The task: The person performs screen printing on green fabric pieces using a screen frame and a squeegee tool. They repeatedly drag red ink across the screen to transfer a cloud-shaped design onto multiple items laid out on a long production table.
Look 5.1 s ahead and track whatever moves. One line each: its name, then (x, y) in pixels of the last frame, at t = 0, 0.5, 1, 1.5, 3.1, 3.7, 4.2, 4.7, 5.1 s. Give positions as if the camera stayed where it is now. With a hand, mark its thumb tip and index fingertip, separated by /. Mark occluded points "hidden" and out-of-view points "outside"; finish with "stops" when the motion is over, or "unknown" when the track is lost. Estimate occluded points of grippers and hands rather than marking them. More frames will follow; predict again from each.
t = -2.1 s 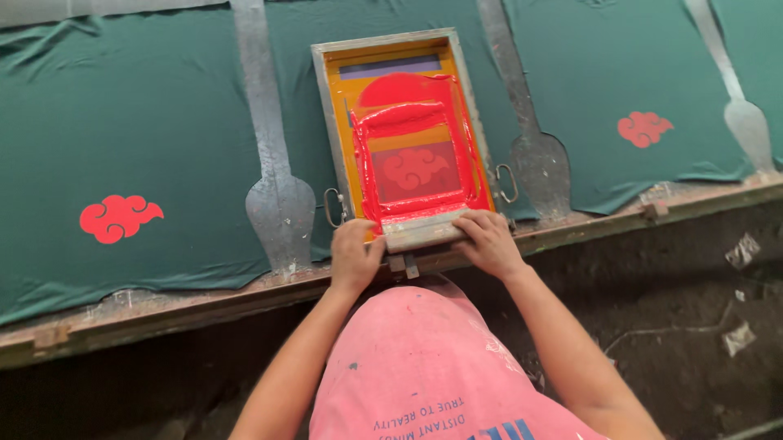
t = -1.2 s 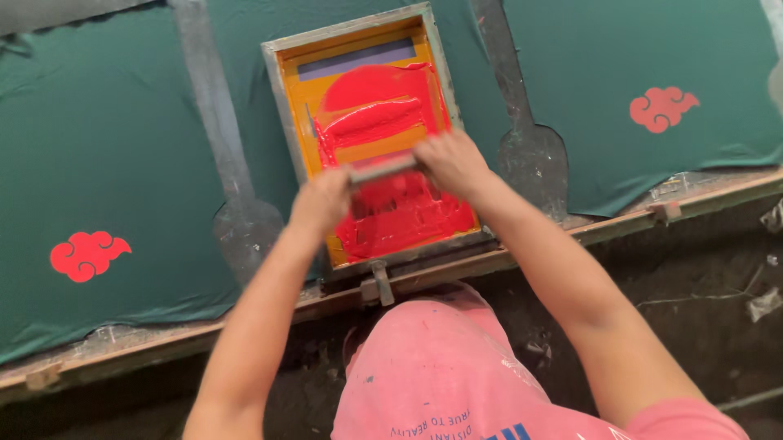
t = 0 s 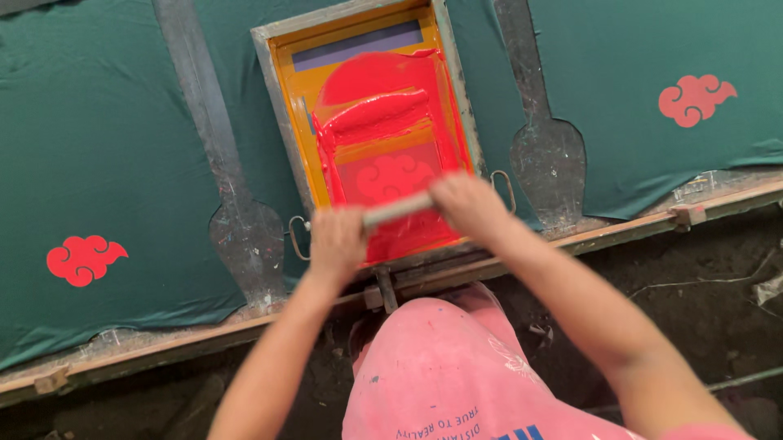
screen printing frame with orange mesh and handles: (373, 132) (373, 132) (373, 132) (373, 132) (373, 132) (360, 116) (371, 109) (379, 132) (383, 142)
squeegee with gray handle: (398, 210) (385, 163) (404, 202) (415, 231) (409, 213) (414, 225) (415, 235) (418, 240) (421, 239)
left hand: (372, 222)/(361, 210) (360, 179)/(345, 169) (373, 225)/(363, 213) (376, 269)/(361, 249) (317, 204)/(308, 207) (306, 231)/(296, 232) (309, 224)/(300, 227) (314, 225)/(308, 230) (321, 233)/(300, 229)
right hand: (439, 200)/(438, 193) (427, 161)/(424, 151) (435, 209)/(432, 196) (447, 249)/(443, 226) unknown

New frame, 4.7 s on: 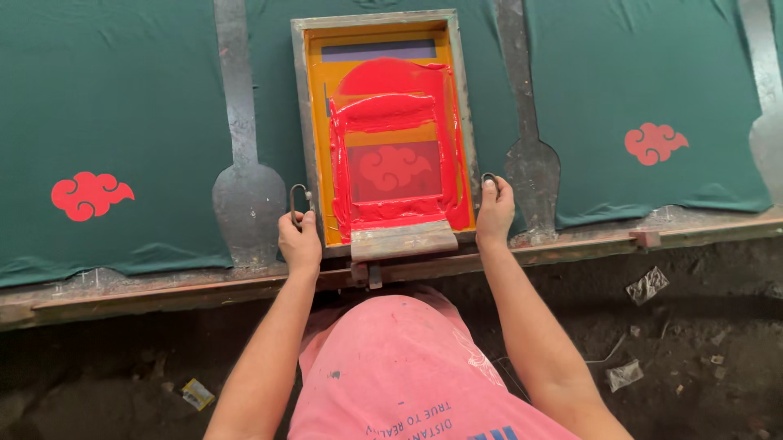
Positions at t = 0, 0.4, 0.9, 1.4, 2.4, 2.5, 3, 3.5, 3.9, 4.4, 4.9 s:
screen printing frame with orange mesh and handles: (385, 134) (389, 142) (403, 131) stops
squeegee with gray handle: (404, 241) (407, 241) (426, 203) (409, 206) (398, 148) (402, 183) (396, 136) (411, 191) (427, 190) (419, 237) (418, 249)
left hand: (309, 213)/(301, 218) (316, 220)/(296, 214) (397, 220)/(393, 204) (379, 216)/(377, 204) (370, 160)/(365, 146) (374, 197)/(369, 182) (369, 148)/(361, 134) (384, 203)/(377, 191) (399, 203)/(393, 194) (365, 241)/(355, 219) (290, 203)/(281, 205)
right hand: (490, 183)/(491, 178) (484, 200)/(498, 191) (462, 211)/(455, 197) (445, 207)/(448, 197) (430, 150)/(435, 143) (435, 187)/(437, 179) (429, 139)/(432, 130) (443, 197)/(447, 186) (458, 198)/(459, 187) (445, 253)/(450, 229) (476, 201)/(490, 180)

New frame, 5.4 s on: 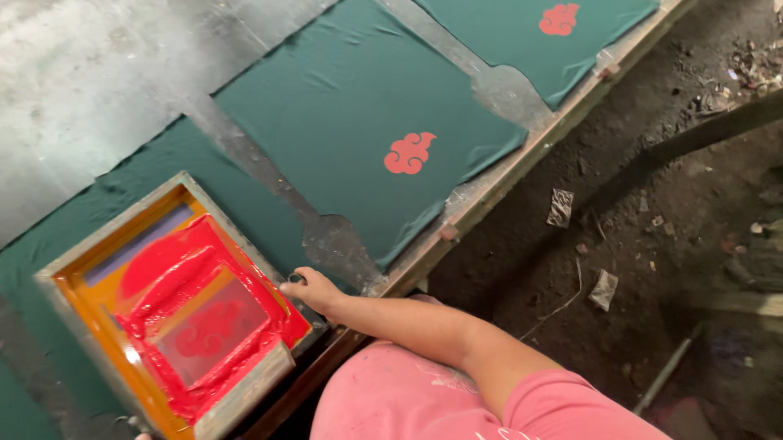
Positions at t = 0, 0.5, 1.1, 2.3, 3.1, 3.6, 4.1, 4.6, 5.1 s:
screen printing frame with orange mesh and handles: (181, 312) (177, 281) (203, 279) (180, 298) stops
squeegee with gray handle: (245, 391) (258, 367) (276, 354) (241, 346) (187, 312) (193, 302) (237, 362) (197, 314) (247, 363)
left hand: (156, 392)/(158, 398) (157, 412)/(152, 417) (184, 398)/(183, 409) (245, 367)/(231, 353) (181, 340)/(168, 330) (189, 335)/(174, 327) (225, 393)/(209, 380) (183, 343)/(166, 334) (240, 391)/(223, 383)
right hand: (285, 290)/(294, 274) (318, 250)/(317, 246) (335, 252)/(334, 242) (306, 307)/(291, 299) (248, 285)/(237, 280) (251, 277)/(249, 276) (286, 333)/(275, 326) (246, 288)/(240, 282) (299, 334)/(284, 328)

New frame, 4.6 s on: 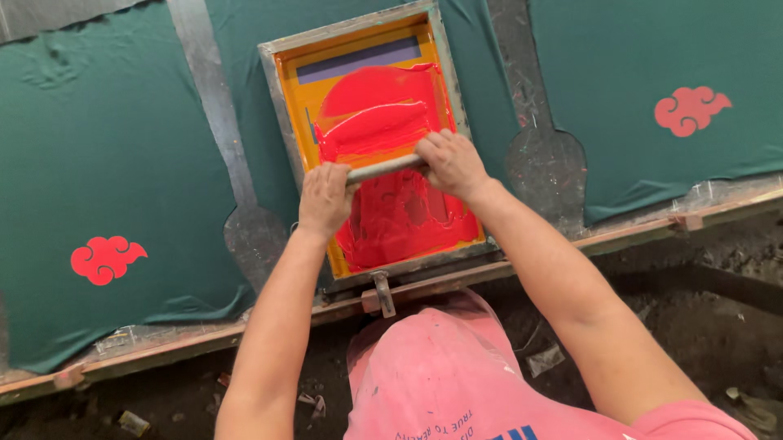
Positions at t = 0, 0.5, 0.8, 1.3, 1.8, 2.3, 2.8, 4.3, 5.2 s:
screen printing frame with orange mesh and handles: (377, 142) (377, 142) (377, 142) (377, 142) (377, 142) (386, 169) (400, 131) (372, 174) (372, 174)
squeegee with gray handle: (385, 169) (406, 233) (415, 209) (398, 255) (399, 262) (399, 262) (425, 241) (439, 257) (389, 243)
left hand: (355, 184)/(348, 170) (382, 249)/(375, 236) (388, 228)/(381, 217) (332, 260)/(318, 244) unknown
right hand: (424, 164)/(423, 156) (448, 231)/(441, 220) (447, 209)/(448, 201) (443, 260)/(444, 239) (468, 197)/(479, 178) (466, 178)/(470, 171) (511, 161)/(513, 151) (484, 247)/(501, 230) (427, 236)/(428, 222)

